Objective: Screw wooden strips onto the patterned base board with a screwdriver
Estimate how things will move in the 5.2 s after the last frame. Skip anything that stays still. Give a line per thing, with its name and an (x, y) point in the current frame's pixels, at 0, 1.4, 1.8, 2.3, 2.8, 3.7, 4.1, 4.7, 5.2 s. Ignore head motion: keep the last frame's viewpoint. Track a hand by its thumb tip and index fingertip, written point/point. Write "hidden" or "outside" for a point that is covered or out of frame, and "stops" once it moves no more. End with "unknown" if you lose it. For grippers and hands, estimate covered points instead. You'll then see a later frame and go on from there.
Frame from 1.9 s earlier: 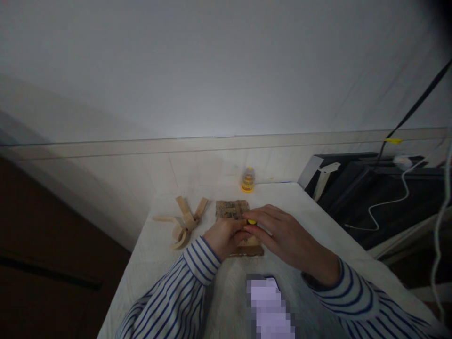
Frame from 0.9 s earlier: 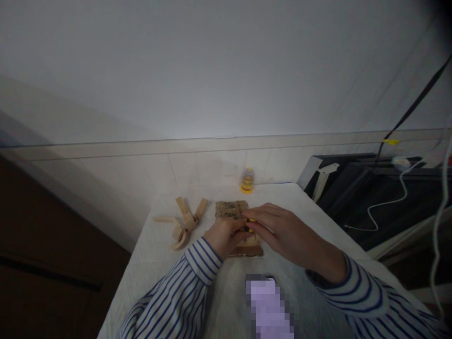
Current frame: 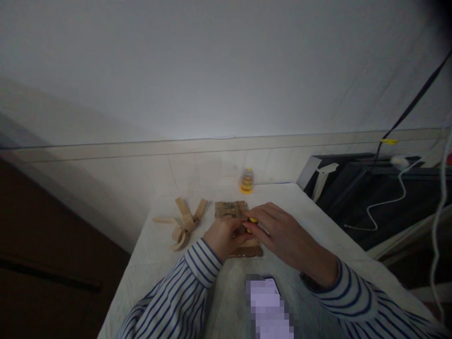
right hand: (247, 226)/(244, 222) (248, 225)/(245, 219) (251, 228)/(239, 220) (250, 228)/(243, 222) (249, 226)/(243, 218) (253, 227)/(245, 220) (251, 227)/(247, 223) (250, 230)/(239, 210) (251, 228)/(242, 221)

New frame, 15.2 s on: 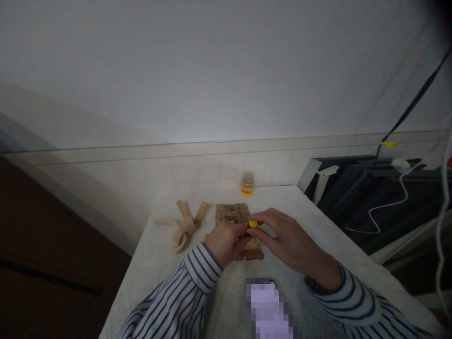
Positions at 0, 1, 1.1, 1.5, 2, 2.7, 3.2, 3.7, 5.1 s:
right hand: (252, 231)/(247, 224) (252, 226)/(239, 219) (251, 227)/(240, 220) (252, 231)/(248, 223) (252, 228)/(248, 220) (248, 232)/(244, 225) (247, 232)/(246, 225) (251, 229)/(240, 213) (251, 229)/(237, 223)

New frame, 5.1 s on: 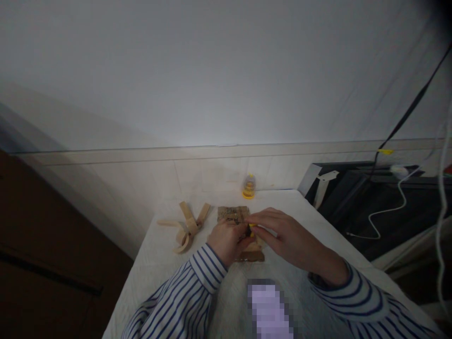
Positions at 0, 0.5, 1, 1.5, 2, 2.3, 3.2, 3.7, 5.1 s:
right hand: (255, 229)/(242, 223) (254, 231)/(250, 228) (254, 230)/(249, 221) (256, 229)/(249, 223) (251, 232)/(249, 226) (252, 231)/(247, 220) (252, 231)/(251, 227) (255, 232)/(244, 213) (255, 231)/(243, 224)

